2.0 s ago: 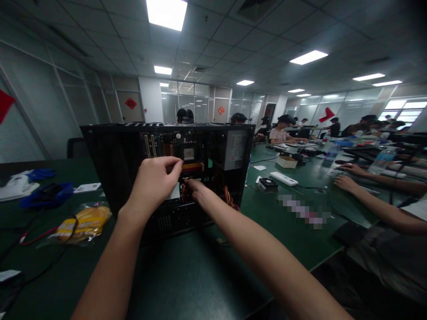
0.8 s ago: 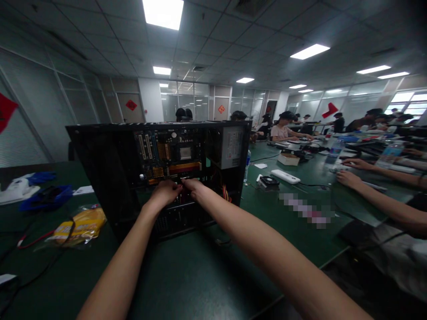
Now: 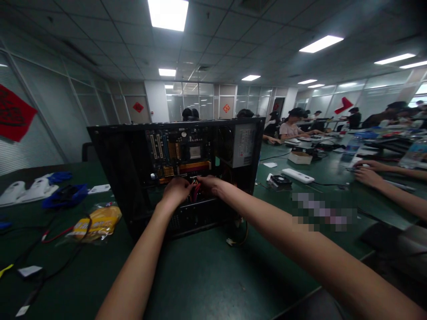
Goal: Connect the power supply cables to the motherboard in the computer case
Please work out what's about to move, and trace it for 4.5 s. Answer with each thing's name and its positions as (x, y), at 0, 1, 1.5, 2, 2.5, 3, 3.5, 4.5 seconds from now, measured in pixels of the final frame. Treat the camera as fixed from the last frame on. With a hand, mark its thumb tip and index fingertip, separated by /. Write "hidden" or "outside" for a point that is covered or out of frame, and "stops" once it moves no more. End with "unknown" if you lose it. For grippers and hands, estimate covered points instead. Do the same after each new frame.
black 24-pin power connector with multicolored wires: (195, 184) (193, 183) (192, 185) (195, 185) (192, 188) (191, 187) (203, 179) (204, 145)
left hand: (194, 185)/(191, 191) (192, 186)/(192, 191) (197, 189)/(192, 191) (196, 192)/(192, 198) (195, 190)/(190, 197) (191, 181)/(188, 190) (207, 180)/(189, 198) (201, 160)/(195, 154)
right hand: (196, 177)/(194, 182) (193, 176)/(194, 180) (195, 187)/(200, 194) (197, 189)/(195, 195) (196, 188)/(199, 195) (201, 195)/(205, 197) (205, 163)/(212, 184) (214, 151)/(211, 162)

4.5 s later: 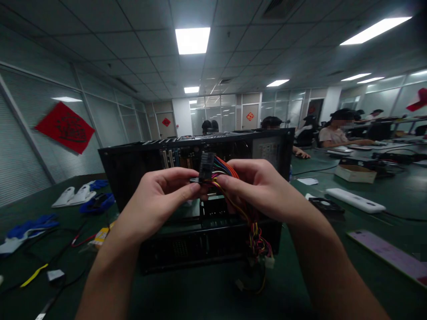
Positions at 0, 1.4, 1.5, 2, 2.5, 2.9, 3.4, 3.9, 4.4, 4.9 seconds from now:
black 24-pin power connector with multicolored wires: (208, 168) (205, 163) (205, 163) (204, 166) (208, 162) (209, 162) (210, 161) (201, 169) (199, 172) (200, 175)
left hand: (204, 186)/(200, 176) (196, 180)/(195, 155) (195, 179)/(195, 155) (198, 179)/(197, 158) (201, 169)/(200, 155) (201, 168)/(198, 154) (200, 171)/(198, 154) (197, 177)/(201, 151) (190, 179)/(210, 168) (191, 182)/(213, 164)
right hand: (216, 179)/(216, 189) (199, 173)/(202, 186) (199, 174)/(202, 186) (199, 171)/(195, 175) (203, 170)/(197, 168) (203, 169)/(195, 164) (208, 166)/(196, 166) (204, 171)/(196, 190) (201, 176)/(185, 185) (204, 177)/(188, 196)

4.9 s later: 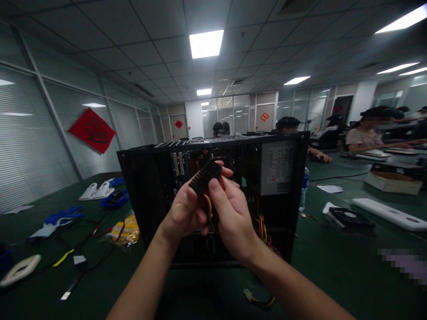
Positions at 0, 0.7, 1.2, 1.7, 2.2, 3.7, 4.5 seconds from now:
black 24-pin power connector with multicolored wires: (206, 178) (204, 180) (201, 182) (202, 183) (201, 182) (213, 186) (207, 190)
left hand: (196, 185)/(219, 167) (189, 192)/(218, 167) (188, 193)/(215, 170) (189, 194)/(216, 171) (187, 193)/(215, 169) (203, 199)/(219, 171) (198, 209)/(215, 171)
right hand: (209, 180)/(193, 197) (211, 177)/(193, 196) (208, 179)/(188, 194) (206, 179)/(192, 200) (205, 179)/(192, 202) (209, 188)/(207, 206) (193, 206)/(193, 198)

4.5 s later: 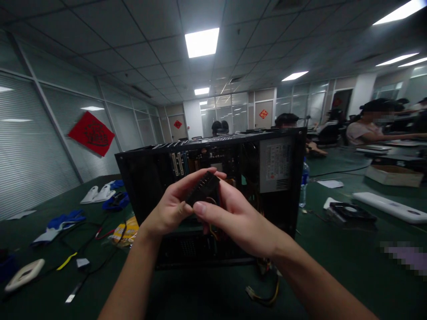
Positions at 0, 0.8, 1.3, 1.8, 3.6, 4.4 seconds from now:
black 24-pin power connector with multicolored wires: (204, 190) (204, 193) (209, 202) (215, 201) (213, 204) (214, 205)
left hand: (195, 209)/(212, 171) (196, 195)/(199, 193) (203, 211)/(200, 212) (210, 203)/(208, 209) (212, 209)/(209, 217) (213, 207)/(210, 215)
right hand: (191, 207)/(191, 199) (217, 200)/(216, 195) unknown

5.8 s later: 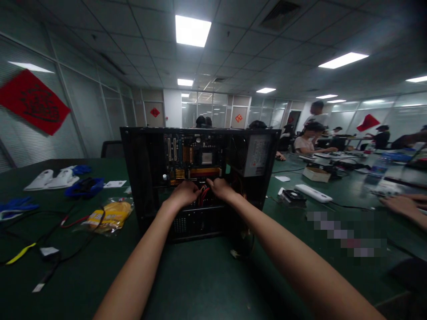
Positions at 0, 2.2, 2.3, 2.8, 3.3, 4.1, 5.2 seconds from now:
black 24-pin power connector with multicolored wires: (203, 187) (204, 190) (203, 189) (212, 184) (210, 179) (260, 130) (247, 142)
left hand: (202, 191)/(198, 197) (203, 182)/(198, 192) (203, 178)/(198, 188) (212, 171)/(204, 196) (208, 167)/(196, 184) (248, 133)/(238, 128) (239, 147)/(237, 173)

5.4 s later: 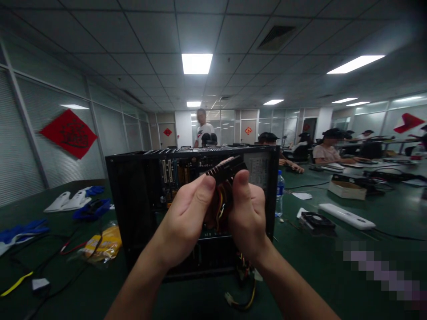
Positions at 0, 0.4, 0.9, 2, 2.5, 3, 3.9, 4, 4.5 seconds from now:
black 24-pin power connector with multicolored wires: (225, 169) (264, 192) (245, 186) (258, 202) (252, 197) (243, 189) (240, 196) (240, 196) (233, 187)
left hand: (215, 179)/(226, 196) (248, 201)/(246, 190) (233, 204)/(248, 191) (238, 214)/(246, 198) (228, 208)/(241, 184) (227, 206)/(229, 179) (221, 207)/(232, 185) (220, 208)/(231, 187) (233, 210)/(238, 185)
right hand: (239, 175)/(210, 210) (287, 203)/(231, 211) (249, 194)/(221, 209) (252, 216)/(247, 206) (241, 215)/(239, 202) (235, 208)/(234, 192) (230, 207)/(225, 193) (232, 211)/(226, 196) (228, 194)/(226, 187)

